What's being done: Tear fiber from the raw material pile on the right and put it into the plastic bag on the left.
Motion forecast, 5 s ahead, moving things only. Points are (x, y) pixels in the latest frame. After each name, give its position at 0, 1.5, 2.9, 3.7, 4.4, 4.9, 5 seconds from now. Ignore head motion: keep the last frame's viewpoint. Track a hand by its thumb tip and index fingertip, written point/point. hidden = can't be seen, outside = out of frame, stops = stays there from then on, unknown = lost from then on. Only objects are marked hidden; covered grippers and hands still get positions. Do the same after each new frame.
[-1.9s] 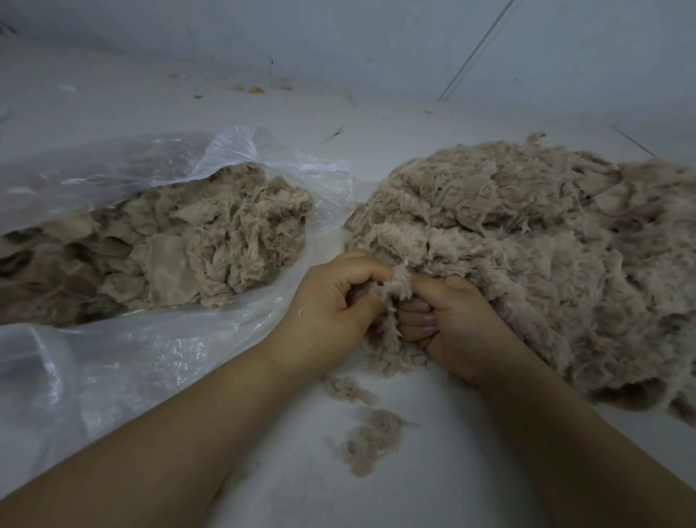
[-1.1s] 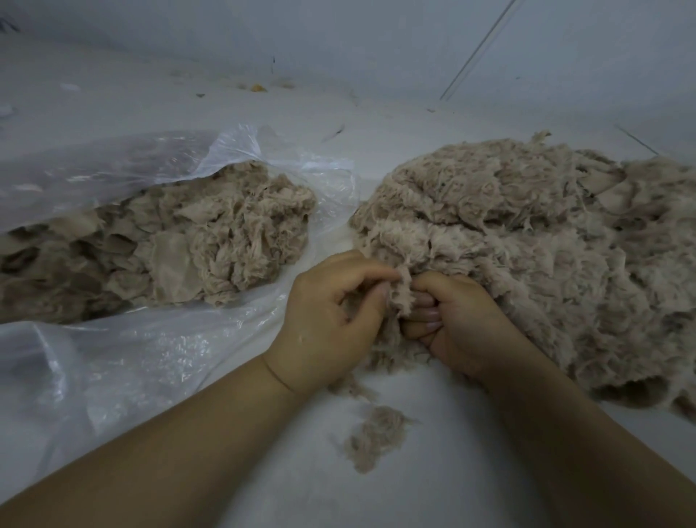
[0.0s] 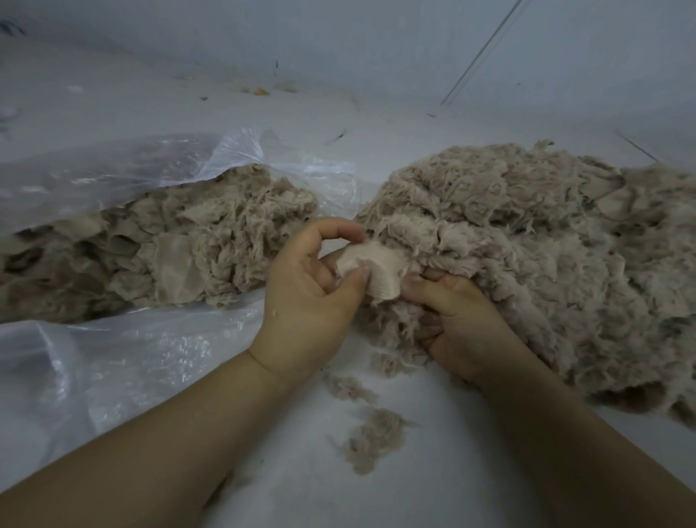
beige fiber clump: (375, 270) (378, 319) (393, 313) (384, 301) (402, 305) (392, 298) (394, 300)
left hand: (368, 267)/(364, 235) (370, 268)/(374, 295) (398, 289)/(364, 295) (372, 266)/(346, 278) (394, 300)/(383, 318) (379, 275)/(368, 289) (388, 276)/(377, 294)
right hand: (389, 283)/(385, 275) (384, 305)/(398, 316) (396, 286)/(399, 304) (401, 276)/(372, 267) (410, 267)/(422, 295) (402, 267)/(422, 294) (402, 266)/(416, 294)

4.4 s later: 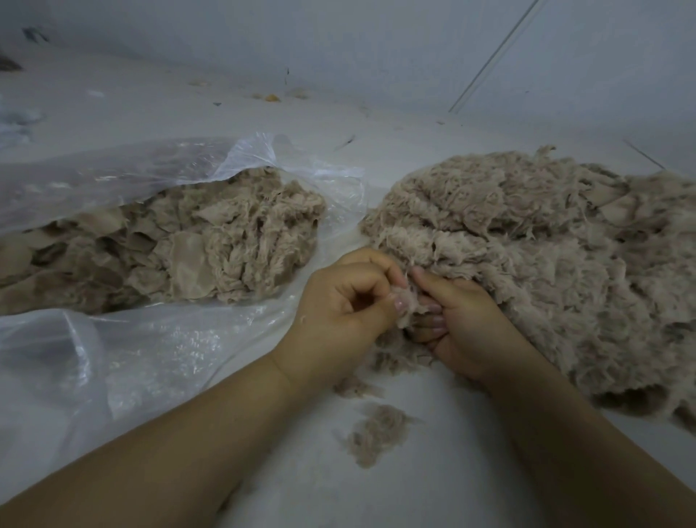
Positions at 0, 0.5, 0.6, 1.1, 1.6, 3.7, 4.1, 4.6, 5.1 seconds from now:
beige fiber clump: (407, 305) (397, 298) (399, 300) (387, 292) (395, 294) (401, 297) (391, 299) stops
left hand: (399, 299)/(388, 316) (384, 275)/(374, 289) (394, 277)/(382, 293) (370, 262)/(383, 283) (372, 264)/(384, 287) (387, 292)/(388, 269) (373, 298)/(393, 276) (379, 268)/(382, 265) (374, 265)/(379, 270)
right hand: (415, 268)/(426, 295) (408, 268)/(427, 295) (407, 268)/(421, 294) (403, 271)/(414, 290) (410, 268)/(410, 282) (388, 284)/(373, 290) (403, 270)/(417, 292) (393, 290)/(381, 288) (397, 286)/(380, 292)

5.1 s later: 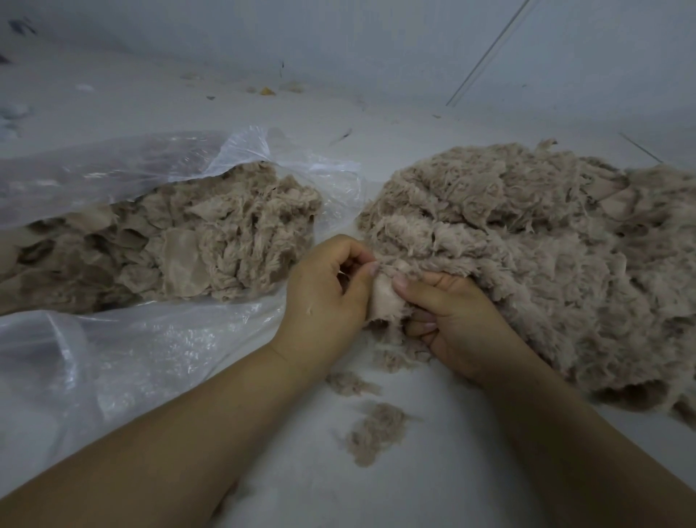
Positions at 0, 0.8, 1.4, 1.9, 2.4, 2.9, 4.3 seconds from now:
beige fiber clump: (386, 296) (387, 315) (394, 310) (384, 284) (382, 274) (269, 249) (283, 263)
left hand: (371, 261)/(377, 266) (368, 262)/(372, 276) (389, 264)/(391, 284) (380, 261)/(379, 275) (375, 254)/(362, 251) (257, 252)/(266, 248) (397, 285)/(387, 264)
right hand: (395, 282)/(378, 288) (397, 291)/(393, 300) (399, 271)/(389, 288) (400, 271)/(375, 282) (386, 282)/(378, 296) (395, 289)/(393, 299) (390, 281)/(386, 306)

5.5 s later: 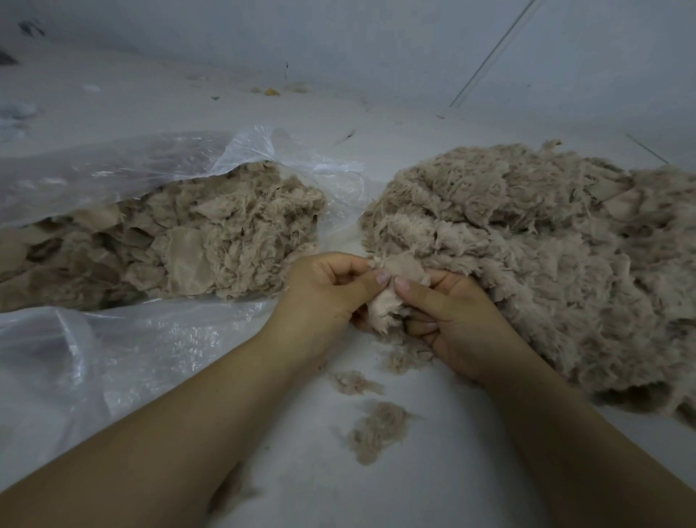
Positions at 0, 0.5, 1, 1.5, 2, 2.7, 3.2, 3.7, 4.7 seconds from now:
beige fiber clump: (394, 292) (393, 286) (381, 294) (397, 289) (390, 290) (395, 291) (386, 274) (388, 287) (383, 291)
small fiber scrap: (355, 383) (355, 383) (355, 383) (355, 383) (355, 380) (305, 436) stops
left hand: (389, 274)/(392, 282) (394, 311)/(391, 312) (366, 340)/(363, 339) (389, 310)/(372, 301) (373, 387)/(394, 371) (391, 290)/(374, 287) (372, 262)/(370, 260) (366, 265)/(382, 263) (370, 265)/(357, 279)
right hand: (395, 279)/(381, 282) (402, 281)/(386, 284) (398, 281)/(387, 283) (398, 284)/(386, 285) (396, 284)/(398, 291) (395, 286)/(383, 291) (392, 290)/(391, 303) (392, 291)/(395, 300) (404, 276)/(410, 299)

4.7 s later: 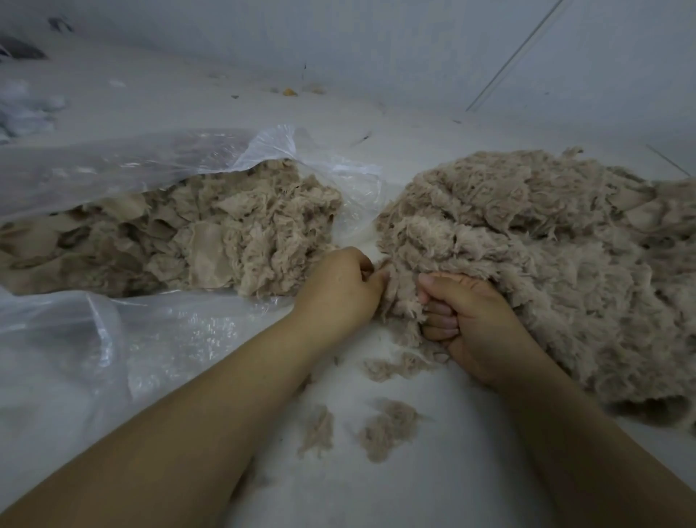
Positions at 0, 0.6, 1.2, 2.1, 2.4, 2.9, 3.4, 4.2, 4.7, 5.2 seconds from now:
beige fiber clump: (398, 292) (396, 277) (401, 291) (408, 283) (410, 290) (412, 289) (412, 289) (396, 259) (413, 271) (405, 286)
left hand: (385, 266)/(371, 279) (390, 253)/(390, 264) (419, 299)/(410, 285) (405, 271)/(399, 263) (412, 270)/(400, 282) (391, 263)/(393, 275) (385, 250)/(395, 269) (389, 238)/(397, 256) (406, 266)/(409, 280) (410, 270)/(399, 280)
right hand: (420, 278)/(425, 301) (420, 270)/(429, 300) (411, 273)/(413, 296) (421, 271)/(401, 274) (425, 273)/(410, 278) (431, 269)/(404, 274) (433, 273)/(408, 279) (408, 276)/(397, 284) (408, 270)/(404, 299) (412, 280)/(423, 303)

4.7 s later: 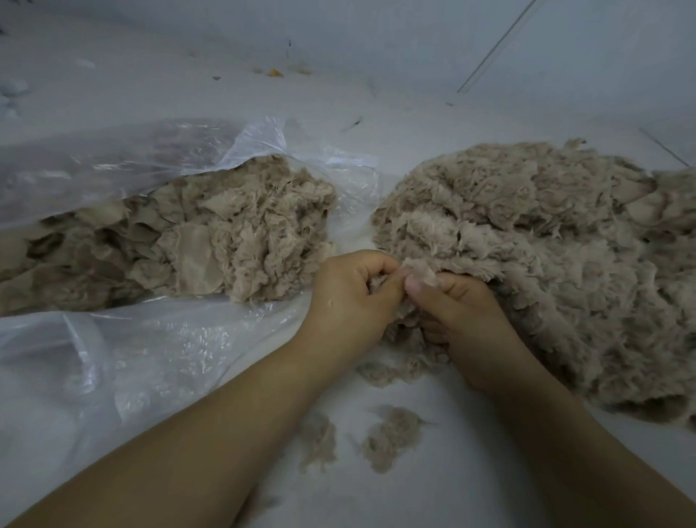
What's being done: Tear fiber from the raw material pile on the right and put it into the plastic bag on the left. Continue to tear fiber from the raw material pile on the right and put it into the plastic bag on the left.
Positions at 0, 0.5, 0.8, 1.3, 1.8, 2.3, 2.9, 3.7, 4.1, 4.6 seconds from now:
beige fiber clump: (416, 279) (407, 293) (401, 295) (415, 295) (269, 244) (275, 243) stops
beige fiber clump: hidden hidden hidden hidden (382, 291) (396, 295) (400, 286) (406, 288) (403, 280) (394, 279)
left hand: (406, 268)/(409, 282) (411, 273)/(399, 282) (388, 262)/(389, 276) (395, 269)/(414, 271) (276, 241)/(272, 244) (350, 281)/(346, 273) (390, 261)/(394, 275) (399, 272)/(398, 279) (403, 238)/(396, 264) (380, 219)/(367, 260)
right hand: (409, 273)/(406, 305) (412, 280)/(424, 306) (414, 282)/(437, 305) (402, 288)/(408, 309) (406, 293)/(408, 305) (406, 289)/(404, 301) (405, 283)/(389, 279) (403, 285)/(400, 284) (400, 283)/(389, 281) (397, 284)/(394, 292)

